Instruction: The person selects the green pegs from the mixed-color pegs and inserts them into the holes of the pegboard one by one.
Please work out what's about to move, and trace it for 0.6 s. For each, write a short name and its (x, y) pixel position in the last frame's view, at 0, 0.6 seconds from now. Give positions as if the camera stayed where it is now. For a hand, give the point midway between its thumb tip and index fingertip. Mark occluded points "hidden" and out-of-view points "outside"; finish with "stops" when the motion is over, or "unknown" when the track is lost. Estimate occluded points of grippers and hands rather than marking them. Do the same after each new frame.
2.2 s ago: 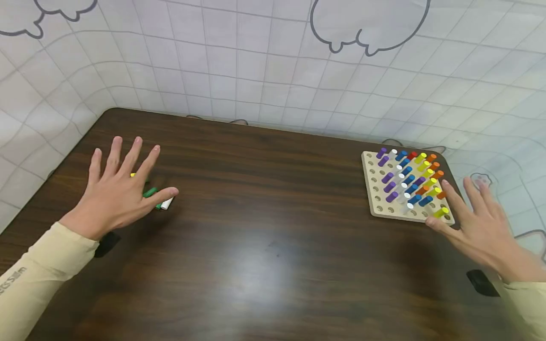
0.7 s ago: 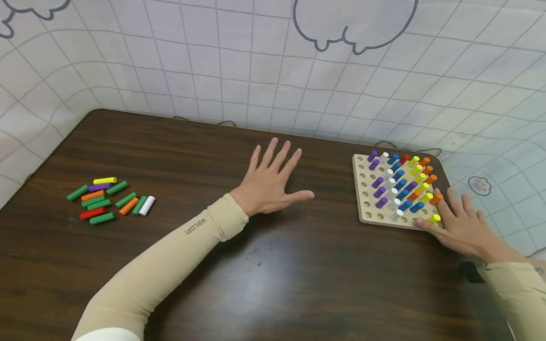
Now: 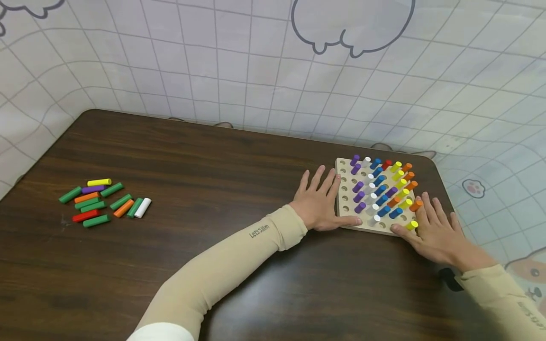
wooden pegboard with colored pegs: (376, 195) (363, 200)
right hand: (400, 210) (386, 215)

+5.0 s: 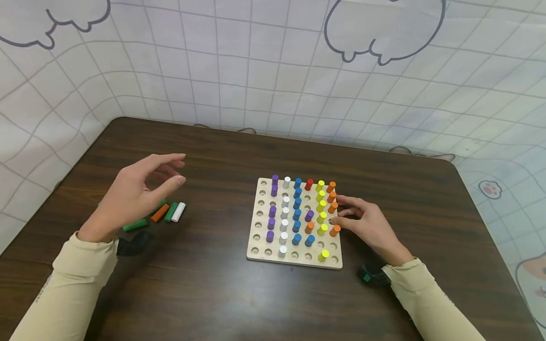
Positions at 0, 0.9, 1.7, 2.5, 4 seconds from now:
green peg: (108, 200) (108, 200) (108, 200) (111, 196) (150, 160)
left hand: (188, 170) (138, 173) (120, 187) (118, 193) (154, 159)

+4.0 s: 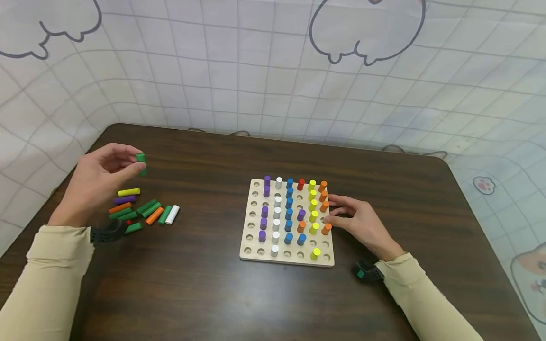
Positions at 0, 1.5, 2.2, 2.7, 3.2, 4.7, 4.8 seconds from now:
green peg: (142, 164) (240, 171) (250, 175) (251, 177) (255, 177) stops
left hand: (147, 163) (242, 169) (250, 174) (251, 175) (255, 176) stops

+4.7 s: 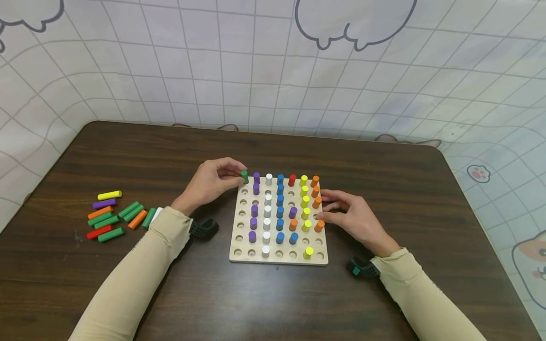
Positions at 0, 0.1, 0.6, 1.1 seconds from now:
left hand: (245, 176) (245, 176) (243, 174) (233, 170)

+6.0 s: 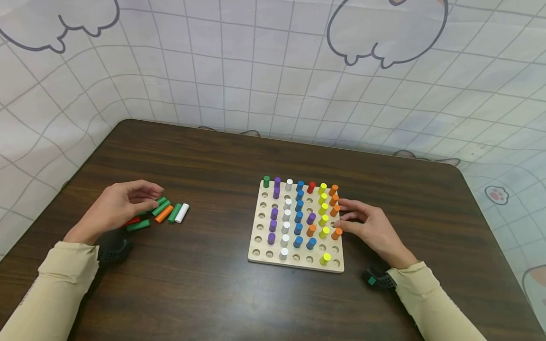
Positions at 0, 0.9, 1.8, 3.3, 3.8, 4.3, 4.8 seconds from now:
green peg: (160, 201) (160, 200) (159, 198) (184, 182) (207, 174) (230, 168) (244, 169)
white peg: (182, 212) (188, 214) (203, 219) (232, 227) (242, 229) (248, 231) (248, 231)
left hand: (166, 198) (167, 197) (165, 196) (190, 183) (211, 175) (232, 169) (247, 170)

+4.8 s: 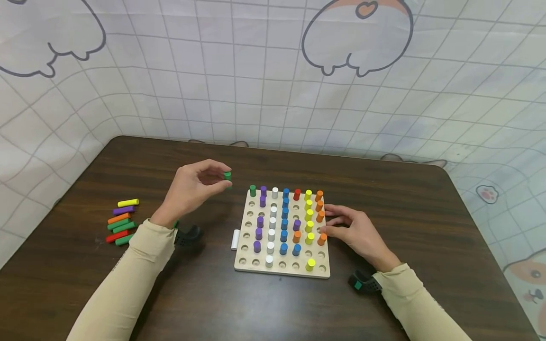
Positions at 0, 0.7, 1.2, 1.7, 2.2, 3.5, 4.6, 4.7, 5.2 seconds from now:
green peg: (228, 178) (243, 184) (247, 190) (249, 194) (251, 197) stops
left hand: (232, 179) (245, 185) (249, 189) (250, 193) (252, 196) (252, 197) (238, 188) (235, 188) (221, 190)

